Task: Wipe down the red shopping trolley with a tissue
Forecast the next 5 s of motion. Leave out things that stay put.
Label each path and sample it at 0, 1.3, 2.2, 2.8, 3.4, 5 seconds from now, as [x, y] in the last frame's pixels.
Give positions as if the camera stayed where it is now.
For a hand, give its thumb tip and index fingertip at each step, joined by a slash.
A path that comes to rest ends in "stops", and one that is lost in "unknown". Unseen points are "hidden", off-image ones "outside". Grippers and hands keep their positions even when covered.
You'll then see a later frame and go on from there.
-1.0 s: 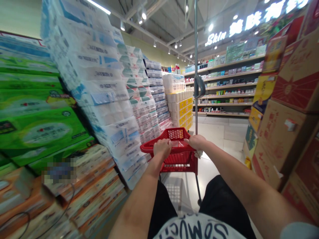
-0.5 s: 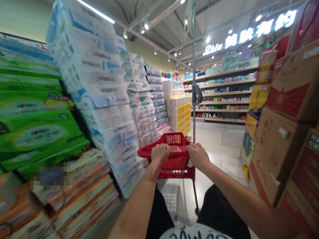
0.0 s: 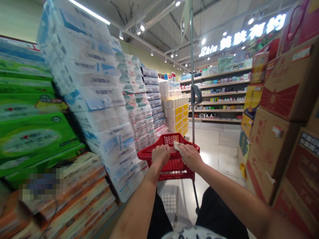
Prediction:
red shopping trolley: [172, 157] [171, 158] [171, 158] [170, 158] [165, 156] [184, 149]
crumpled white tissue: [177, 145] hidden [185, 158] [185, 160] [172, 157] hidden
left hand: [169, 147]/[168, 149] [168, 147]/[167, 149] [168, 147]/[168, 149] [166, 148]/[167, 148] [152, 149]/[155, 150] [164, 148]/[164, 154]

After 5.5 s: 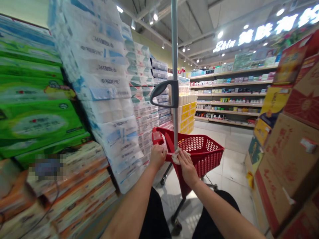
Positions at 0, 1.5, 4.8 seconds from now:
red shopping trolley: [192, 154] [186, 154] [186, 154]
crumpled white tissue: [176, 156] [171, 165] [170, 151]
right hand: [184, 164]/[179, 156] [174, 172]/[170, 171] [174, 152]/[170, 150]

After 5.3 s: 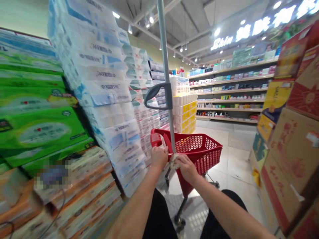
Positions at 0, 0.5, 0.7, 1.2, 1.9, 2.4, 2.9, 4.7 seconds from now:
red shopping trolley: [189, 153] [189, 153] [188, 153] [187, 153] [187, 154] [186, 154] [187, 156] [181, 146]
crumpled white tissue: [174, 162] [173, 167] [176, 174] [176, 172] [178, 156] [173, 154] [176, 159] [179, 179]
right hand: [177, 163]/[173, 163] [176, 171]/[174, 171] [177, 174]/[176, 174] [180, 176]/[177, 176] [184, 164]/[176, 152] [176, 156]/[175, 142] [182, 162]/[174, 154] [181, 179]/[176, 176]

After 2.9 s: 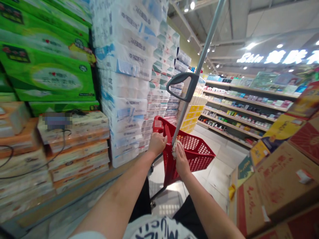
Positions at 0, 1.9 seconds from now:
red shopping trolley: [185, 149] [182, 140]
crumpled white tissue: [174, 149] [167, 168]
right hand: [179, 154]/[176, 144] [169, 169]/[165, 165]

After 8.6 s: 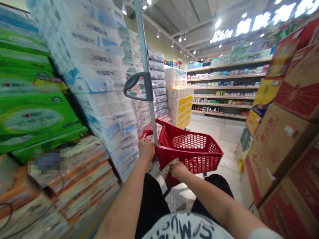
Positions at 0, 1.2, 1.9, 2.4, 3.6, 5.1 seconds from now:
crumpled white tissue: hidden [190, 161] [189, 157] [183, 156] [172, 158] [176, 158]
left hand: [154, 143]/[154, 147] [158, 151]/[159, 144] [168, 152]/[168, 151] [165, 151]/[169, 149] stops

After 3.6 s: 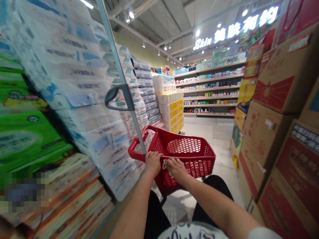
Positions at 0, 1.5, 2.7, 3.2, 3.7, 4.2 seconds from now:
crumpled white tissue: [166, 165] [171, 165] [160, 165] [167, 159] [168, 158] [156, 164]
left hand: [159, 158]/[163, 155] [159, 157]/[162, 154] [152, 158]/[157, 153] stops
right hand: [169, 170]/[166, 166] [174, 169]/[172, 167] [161, 170]/[158, 169] [159, 167]/[156, 164] [162, 167]/[161, 167] [160, 165]/[158, 164]

